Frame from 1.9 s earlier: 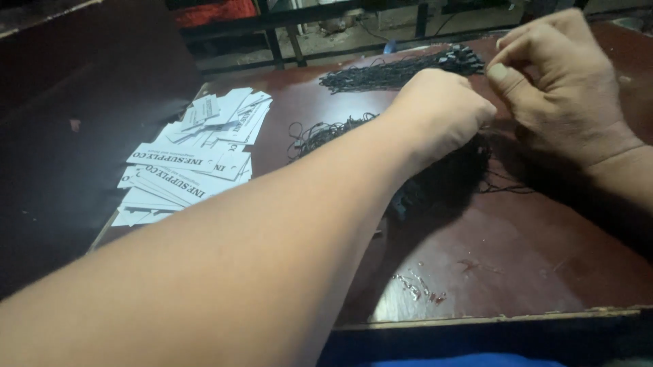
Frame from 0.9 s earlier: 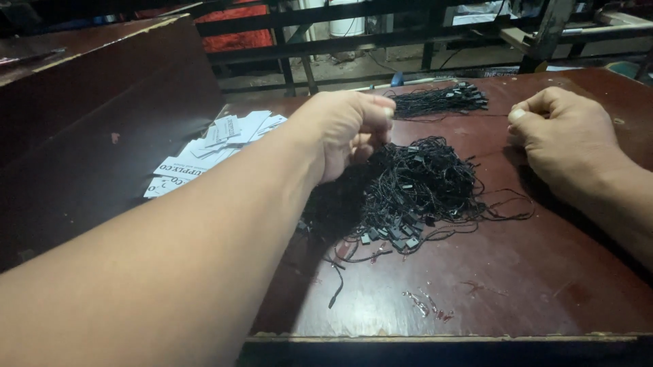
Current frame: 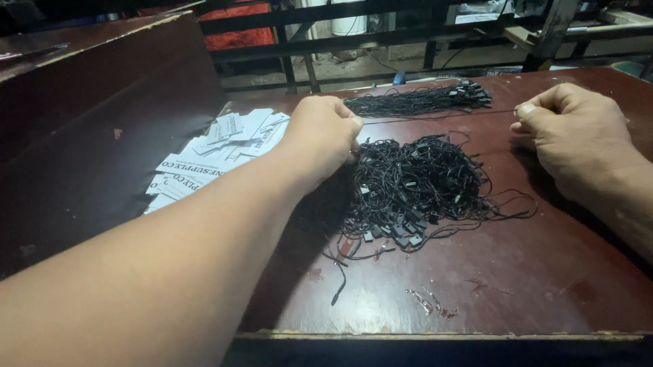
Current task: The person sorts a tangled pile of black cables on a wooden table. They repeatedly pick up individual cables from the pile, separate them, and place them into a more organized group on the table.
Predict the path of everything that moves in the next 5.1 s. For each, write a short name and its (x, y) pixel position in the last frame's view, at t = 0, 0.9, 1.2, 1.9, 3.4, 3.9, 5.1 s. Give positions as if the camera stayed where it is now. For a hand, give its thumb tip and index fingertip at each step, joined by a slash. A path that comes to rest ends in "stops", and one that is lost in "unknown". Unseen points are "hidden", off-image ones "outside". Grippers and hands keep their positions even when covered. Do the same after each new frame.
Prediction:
black tag cord: (439, 116) (420, 138) (421, 133) (420, 130) (411, 129) (412, 127) (415, 119)
left hand: (358, 122)/(361, 132) (342, 129)/(347, 135) (341, 132)/(348, 130) (373, 126)/(355, 138) (375, 128)/(347, 131) (374, 128)/(347, 130) (379, 121)/(361, 126)
right hand: (518, 104)/(520, 115) (488, 124)/(491, 132) (505, 125)/(498, 122) (478, 134)/(480, 121) (456, 122)/(467, 107) (461, 125)/(467, 112) (462, 125)/(483, 111)

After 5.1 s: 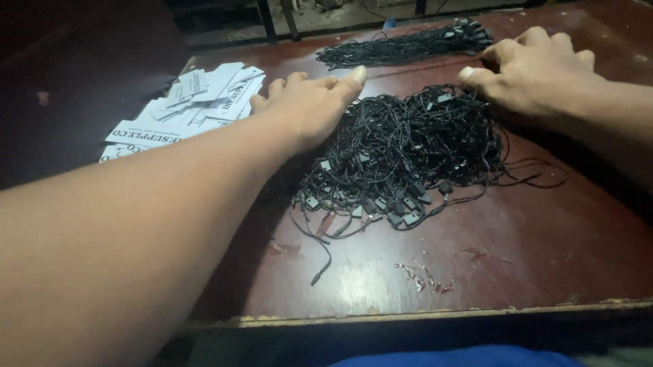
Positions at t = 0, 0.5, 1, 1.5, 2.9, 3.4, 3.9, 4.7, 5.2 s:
black tag cord: hidden hidden hidden hidden hidden (487, 94) (488, 89) (489, 82) (441, 79)
left hand: (362, 68)/(342, 77) (366, 56)/(339, 66) (369, 57)/(344, 63) (423, 60)/(408, 86) (363, 92)/(354, 105) (355, 95)/(350, 104) (353, 94)/(351, 102) (493, 106)/(495, 78) (366, 84)/(364, 103)
right hand: (457, 72)/(482, 55) (455, 61)/(481, 42) (457, 58)/(478, 41) (459, 57)/(478, 43) (486, 101)/(491, 115) (503, 94)/(495, 81) (508, 90)/(503, 82) (488, 82)/(512, 70) (521, 67)/(516, 66)

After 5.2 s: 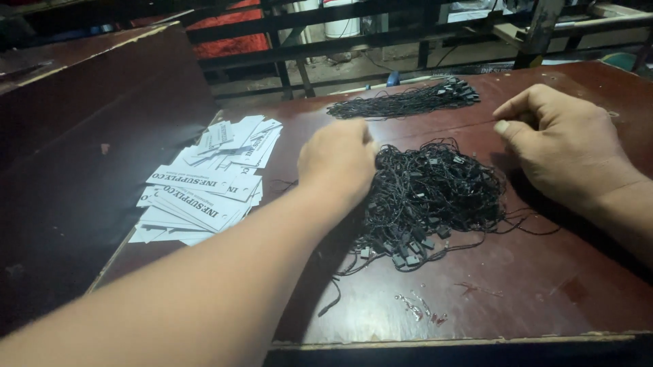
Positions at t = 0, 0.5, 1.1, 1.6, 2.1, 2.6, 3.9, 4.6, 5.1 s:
black tag cord: (435, 133) (418, 136) (404, 133) (406, 131) (408, 133) (406, 132) (401, 129) (403, 114) (404, 113)
left hand: (370, 137)/(368, 152) (338, 138)/(340, 156) (327, 140)/(338, 142) (358, 141)/(347, 147) (352, 149)/(346, 146) (352, 149)/(343, 142) (353, 145)/(339, 137) (362, 125)/(344, 118) (365, 123)/(345, 117)
right hand: (503, 123)/(500, 121) (499, 129)/(493, 125) (474, 125)/(474, 118) (470, 133)/(464, 129) (472, 134)/(469, 121) (472, 135)/(470, 119) (470, 140)/(460, 144) (452, 125)/(454, 119) (445, 121)/(460, 110)

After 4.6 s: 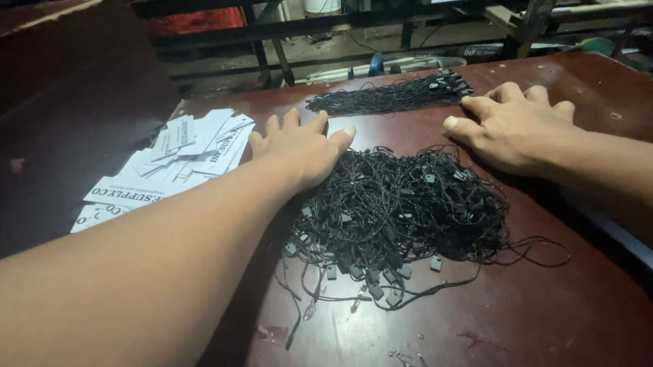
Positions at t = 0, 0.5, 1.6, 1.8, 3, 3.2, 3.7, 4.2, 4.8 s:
left hand: (347, 126)/(326, 115) (351, 124)/(327, 112) (363, 157)/(353, 154) (361, 163)/(351, 158) (353, 162)/(347, 164) stops
right hand: (448, 126)/(449, 117) (440, 120)/(456, 106) (454, 158)/(436, 149) (460, 163)/(456, 160) (467, 165)/(476, 173) (482, 146)/(489, 158) (480, 153)/(482, 157) (484, 146)/(478, 150) (500, 137)/(483, 130)

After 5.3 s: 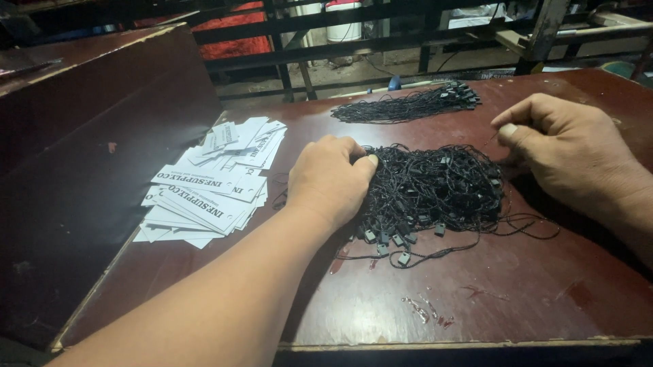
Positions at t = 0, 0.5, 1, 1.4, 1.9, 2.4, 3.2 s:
right hand: (502, 131)/(494, 131) (507, 133)/(495, 131) (502, 138)/(490, 134) (506, 135)/(493, 133) (508, 138)/(488, 136) (503, 139)/(486, 137) (519, 111)/(515, 127)

